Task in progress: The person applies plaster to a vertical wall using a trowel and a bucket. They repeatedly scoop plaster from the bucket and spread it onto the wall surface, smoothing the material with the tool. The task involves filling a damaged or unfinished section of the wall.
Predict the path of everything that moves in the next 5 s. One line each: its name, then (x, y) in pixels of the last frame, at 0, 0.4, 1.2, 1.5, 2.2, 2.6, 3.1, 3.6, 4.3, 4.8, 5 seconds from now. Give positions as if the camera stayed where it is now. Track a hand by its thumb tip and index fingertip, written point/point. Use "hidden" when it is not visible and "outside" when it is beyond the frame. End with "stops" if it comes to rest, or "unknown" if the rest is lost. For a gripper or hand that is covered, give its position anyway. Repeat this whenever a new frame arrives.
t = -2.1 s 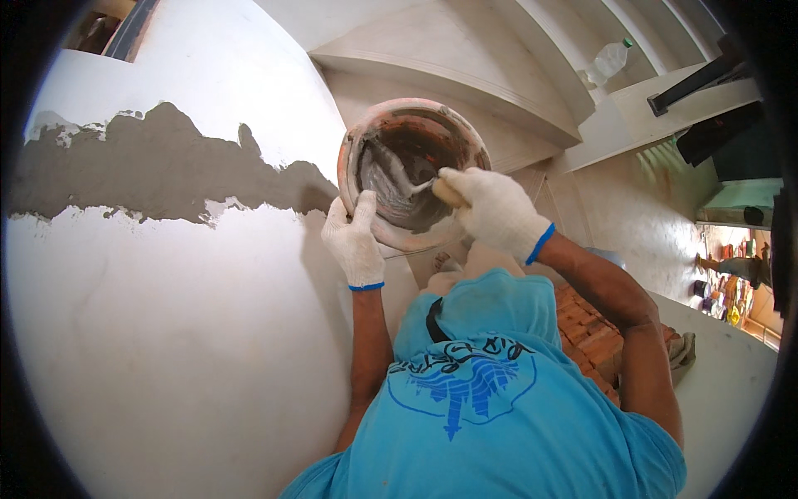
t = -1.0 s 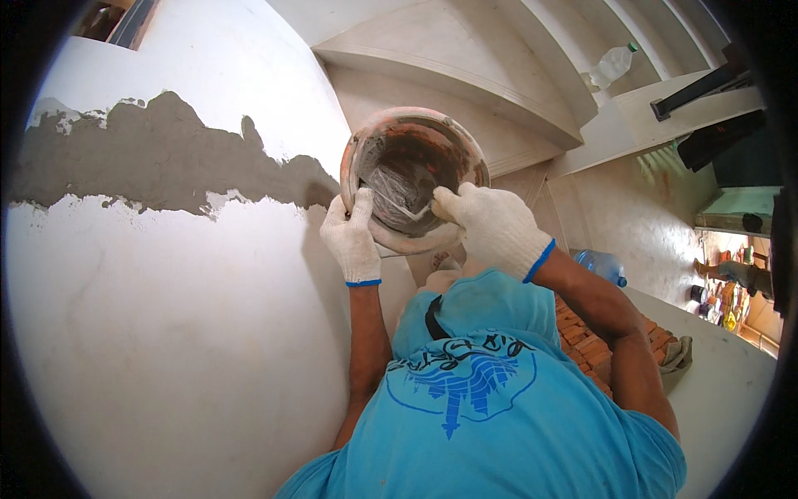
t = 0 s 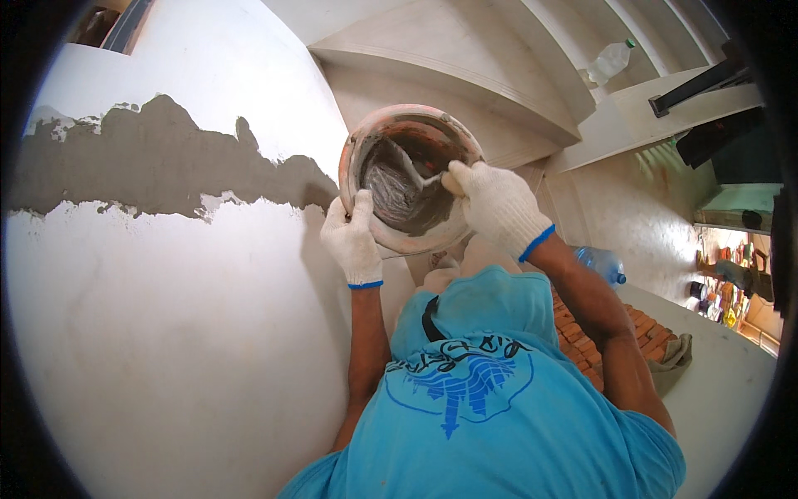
orange plaster bucket: (410, 178) (413, 176) (412, 176) (417, 177) (420, 186) (423, 189) (419, 190) (419, 189) (424, 190) (426, 197) (424, 198)
wooden-handled steel trowel: (409, 175) (410, 175) (413, 208) (411, 216) (412, 202) (437, 216) (447, 210) (421, 213) (426, 214) (442, 211) (440, 226)
left hand: (363, 194)/(364, 196) (363, 193)/(366, 196) (355, 193)/(360, 196) (353, 193)/(358, 196) (367, 196)/(366, 196) (370, 198)/(366, 195) (370, 199)/(362, 198) (384, 200)/(370, 194) (390, 199)/(376, 193) (396, 203)/(380, 200) (397, 202)/(381, 202)
right hand: (462, 195)/(456, 185) (460, 194)/(457, 186) (466, 207)/(459, 193) (455, 212)/(453, 203) (458, 199)/(456, 191) (474, 202)/(468, 197) (478, 194)/(473, 191) (477, 202)/(456, 197) (474, 209)/(469, 204) (481, 200)/(473, 194) (481, 208)/(473, 204)

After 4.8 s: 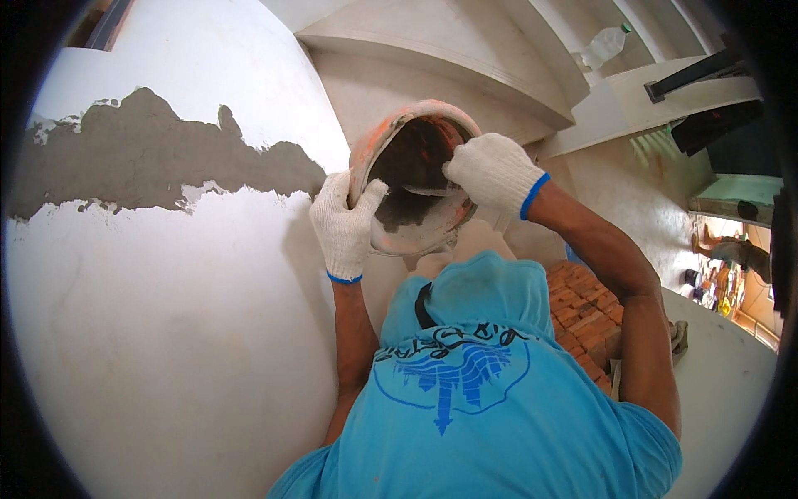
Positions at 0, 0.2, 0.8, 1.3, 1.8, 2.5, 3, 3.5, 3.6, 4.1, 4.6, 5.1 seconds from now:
orange plaster bucket: (414, 177) (412, 179) (405, 182) (413, 188) (411, 189) (407, 183) (409, 182) (413, 185) (413, 186) (405, 185) (399, 194) (416, 207)
wooden-handled steel trowel: (431, 192) (430, 207) (438, 190) (443, 186) (440, 194) (421, 187) (413, 196) (424, 219) (430, 222) (444, 200) (439, 190) (369, 183)
left hand: (383, 184)/(366, 181) (384, 184)/(368, 184) (372, 181)/(358, 187) (377, 183)/(363, 191) (375, 183)/(361, 195) (365, 182)/(358, 180) (366, 181)/(361, 180) (370, 184)/(365, 183) (370, 184)/(368, 185) (362, 191)/(362, 196) (361, 205)/(362, 210) (372, 222)/(372, 227)
right hand: (472, 181)/(464, 175) (472, 189)/(464, 185) (488, 180)/(480, 175) (483, 168)/(479, 164) (475, 178)/(475, 173) (461, 180)/(459, 176) (459, 188)/(454, 181) (463, 204)/(449, 195) (470, 206)/(458, 198) (493, 202)/(481, 187) (490, 216)/(484, 209) (426, 226)/(406, 196)

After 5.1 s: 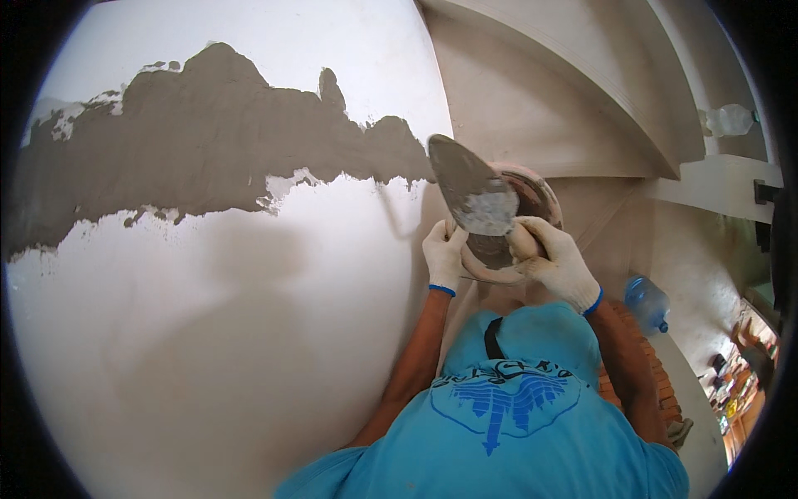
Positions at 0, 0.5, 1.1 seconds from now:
orange plaster bucket: (511, 222) (515, 233) (518, 245)
wooden-handled steel trowel: (478, 196) (403, 195) (381, 182)
left hand: (463, 224)/(462, 228) (469, 238)/(468, 233) (461, 251)/(464, 238)
right hand: (521, 262)/(511, 223) (461, 232)/(461, 205) (427, 223)/(430, 202)

